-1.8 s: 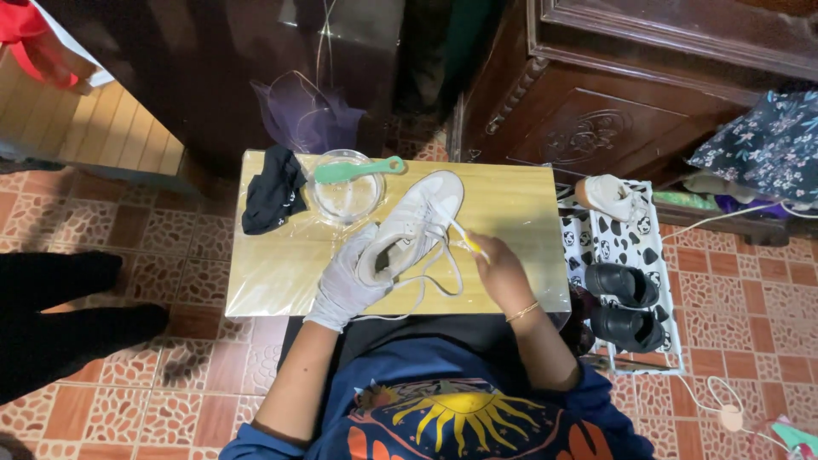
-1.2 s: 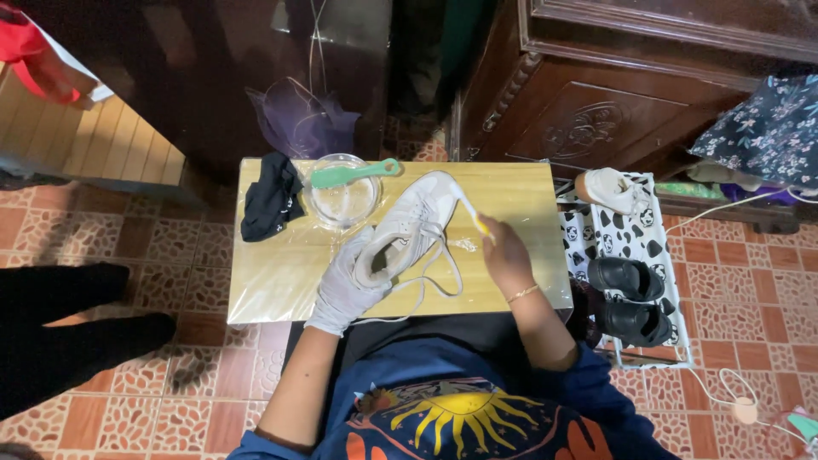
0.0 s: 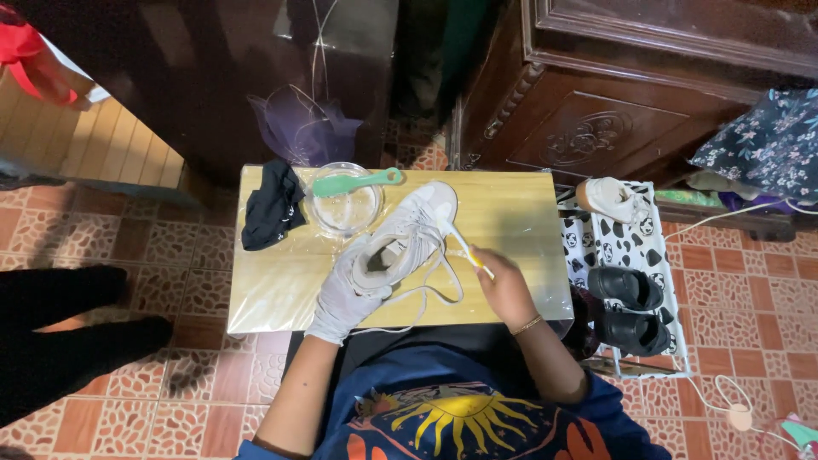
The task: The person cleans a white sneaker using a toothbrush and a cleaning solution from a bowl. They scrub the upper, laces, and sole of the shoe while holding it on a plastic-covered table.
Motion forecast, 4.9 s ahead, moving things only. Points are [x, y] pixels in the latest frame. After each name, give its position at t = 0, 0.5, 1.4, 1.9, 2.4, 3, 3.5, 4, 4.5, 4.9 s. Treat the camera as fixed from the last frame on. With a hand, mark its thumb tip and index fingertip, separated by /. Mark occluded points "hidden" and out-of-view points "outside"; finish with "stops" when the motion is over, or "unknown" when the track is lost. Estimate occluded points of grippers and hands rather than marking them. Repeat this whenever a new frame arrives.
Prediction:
white sneaker with gum sole: [408, 236] [395, 242] [408, 240] [409, 245] [406, 249] [410, 246] [433, 259] [424, 267] stops
white and yellow toothbrush: [468, 250] [377, 204] [453, 266] [440, 269] [435, 289] [473, 271] [423, 298] [369, 208] [392, 204] [377, 198]
left hand: [399, 289]/[390, 245] [392, 281]/[384, 233] [406, 289]/[397, 238] [401, 294]/[385, 243] [400, 289]/[390, 242] [402, 293]/[372, 239] [391, 276]/[376, 243] [392, 274]/[377, 237] [390, 279]/[385, 244] [395, 288]/[387, 248]
right hand: [475, 271]/[469, 250] [405, 215]/[389, 208] [462, 283]/[454, 262] [455, 290]/[446, 270] [452, 306]/[441, 288] [483, 289]/[475, 269] [446, 314]/[433, 301] [396, 222]/[375, 208] [416, 220]/[397, 206] [396, 210]/[399, 208]

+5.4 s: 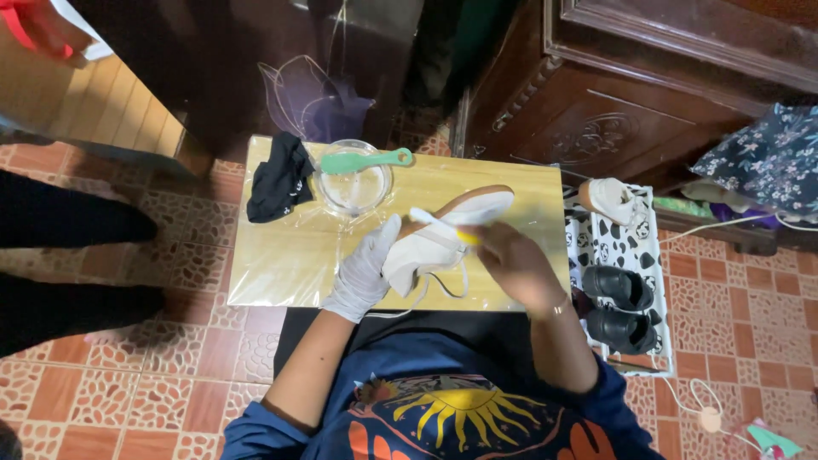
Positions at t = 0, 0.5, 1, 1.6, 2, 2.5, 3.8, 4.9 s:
white and yellow toothbrush: [450, 229] [434, 271] [428, 280] [488, 241] [463, 255] [450, 194] [466, 240] [458, 227]
left hand: [400, 263]/[393, 222] [401, 261]/[393, 218] [404, 264]/[394, 217] [407, 270]/[395, 218] [408, 271]/[394, 216] [406, 280]/[394, 227] [397, 264]/[384, 215] [400, 268]/[391, 219]
right hand: [480, 247]/[461, 225] [453, 290]/[442, 272] [454, 304]/[443, 283] [503, 271]/[493, 250] [475, 276]/[465, 259] [479, 221]/[465, 199] [486, 263]/[476, 243] [485, 249]/[473, 227]

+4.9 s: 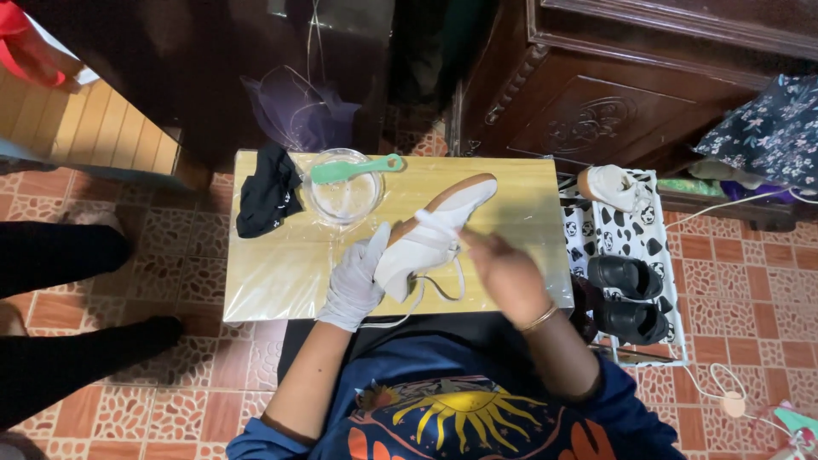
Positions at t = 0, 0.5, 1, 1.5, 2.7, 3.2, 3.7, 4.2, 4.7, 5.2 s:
white and yellow toothbrush: [446, 229] [405, 201] [381, 186] [383, 195] [486, 220] [486, 196] [486, 225] [475, 257] [461, 267] [468, 271]
left hand: [392, 273]/[379, 225] [391, 269]/[378, 227] [393, 270]/[383, 229] [394, 270]/[379, 226] [405, 273]/[399, 218] [405, 275]/[402, 220] [403, 269]/[395, 211] [405, 262]/[392, 217] [400, 281]/[349, 230] [450, 273]/[412, 243]
right hand: [476, 250]/[462, 228] [439, 224]/[419, 202] [404, 203]/[390, 190] [409, 204]/[396, 200] [500, 239]/[490, 214] [497, 215]/[489, 199] [503, 247]/[494, 221] [480, 271]/[471, 250] [481, 281]/[465, 261] [481, 285]/[466, 263]

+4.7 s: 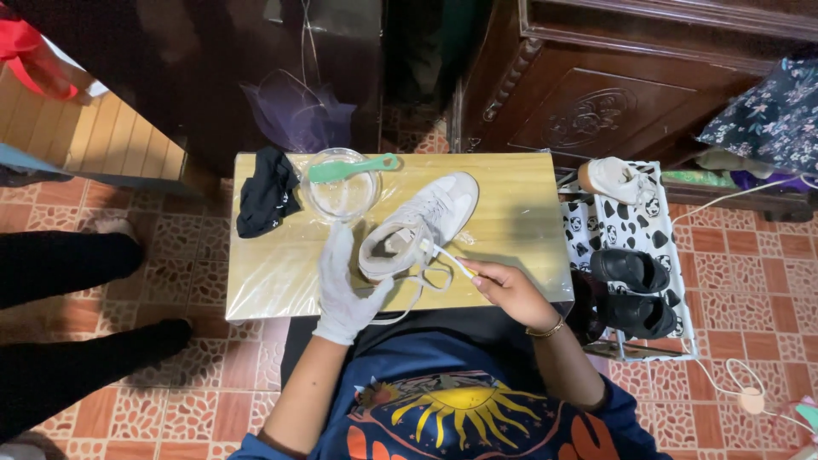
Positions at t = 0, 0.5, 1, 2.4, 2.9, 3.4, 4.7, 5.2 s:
white sneaker with gum sole: [421, 225] [423, 217] [425, 218] [415, 228] [434, 228] [439, 234] [419, 240] [418, 245]
white and yellow toothbrush: [458, 264] [464, 268] [474, 263] [412, 195] [470, 259] [465, 257] [363, 160] [354, 207]
left hand: [396, 280]/[343, 231] [446, 271]/[407, 243] [400, 251]/[395, 250] [407, 275]/[376, 205] [408, 253]/[406, 227] [406, 244]/[402, 229] [387, 230]/[378, 219] [392, 232]/[383, 221]
right hand: [478, 278]/[461, 258] [477, 281]/[462, 260] [492, 279]/[477, 259] [431, 210]/[415, 186] [480, 271]/[476, 269] [470, 270]/[473, 260] [387, 172]/[385, 173] [372, 199]/[375, 201]

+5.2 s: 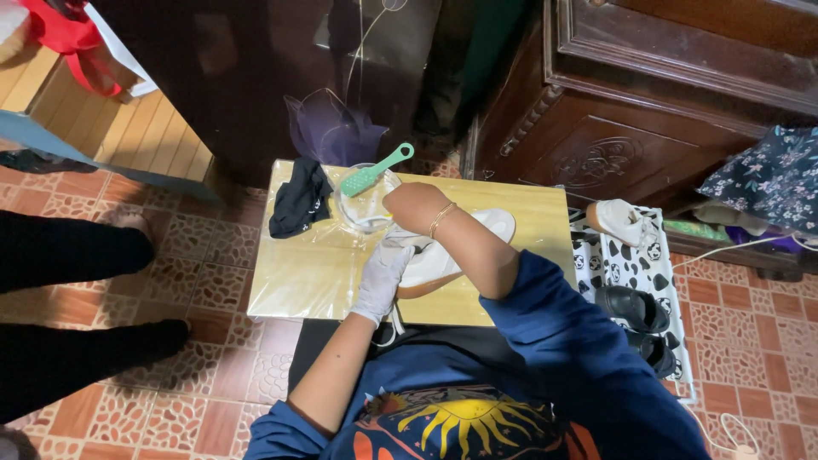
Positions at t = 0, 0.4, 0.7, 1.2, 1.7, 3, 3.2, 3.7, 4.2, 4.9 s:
white sneaker with gum sole: [440, 258] [442, 256] [438, 256] [450, 247] [456, 248] [453, 247] [453, 247] [448, 243] stops
white and yellow toothbrush: [381, 217] [380, 212] [379, 209] [495, 267] [450, 289] [452, 275] [479, 266] [444, 266] [428, 292] [460, 271]
left hand: [417, 243]/[407, 233] [416, 242]/[406, 231] [416, 242]/[407, 233] [406, 238]/[399, 231] [416, 241]/[403, 233] [413, 241]/[404, 237] [414, 241]/[404, 236] [406, 235]/[394, 230] [407, 239]/[402, 233] [396, 227]/[394, 226]
right hand: [400, 212]/[401, 214] [423, 187]/[422, 197] [391, 208]/[389, 207] [487, 274]/[490, 257] [464, 318]/[452, 289] [453, 296]/[447, 269] [480, 295]/[475, 261] [445, 290]/[438, 261] [446, 322]/[433, 296] [467, 303]/[464, 274]

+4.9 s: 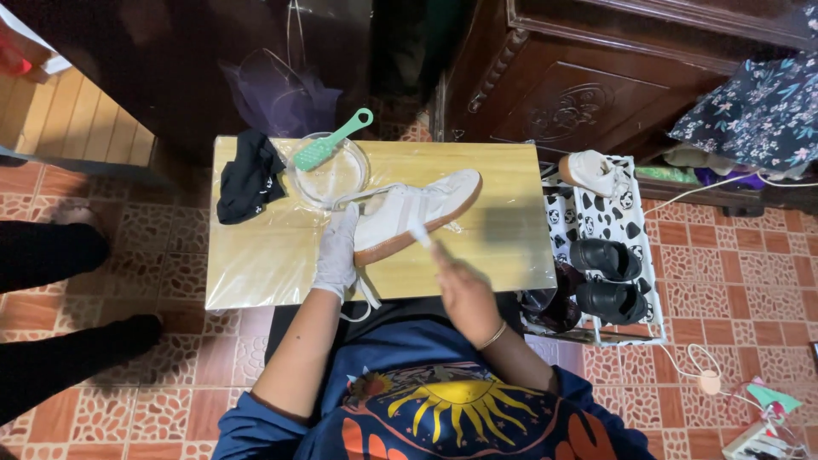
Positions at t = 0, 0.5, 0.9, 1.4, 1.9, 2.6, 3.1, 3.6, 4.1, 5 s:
white sneaker with gum sole: [412, 215] [413, 214] [416, 216] [418, 233] [412, 239] [410, 240] [414, 237] [411, 239] [411, 235] [427, 229]
white and yellow toothbrush: [428, 244] [427, 249] [445, 236] [419, 173] [350, 145] [325, 188] [339, 171] [342, 157] [352, 156] [475, 225]
green scrub brush: [331, 141] [331, 141] [331, 141] [331, 141] [331, 141] [331, 141] [326, 156] [317, 143] stops
left hand: [356, 203]/[356, 202] [357, 201]/[359, 202] [360, 204]/[361, 204] [378, 226]/[371, 220] [383, 232]/[376, 225] stops
right hand: [438, 276]/[432, 247] [442, 279]/[434, 253] [457, 269]/[449, 241] [445, 205]/[426, 179] [370, 156]/[370, 158] [340, 191]/[339, 194] [363, 177]/[343, 173] [364, 164]/[352, 158] [375, 169]/[358, 153] [495, 250]/[484, 229]

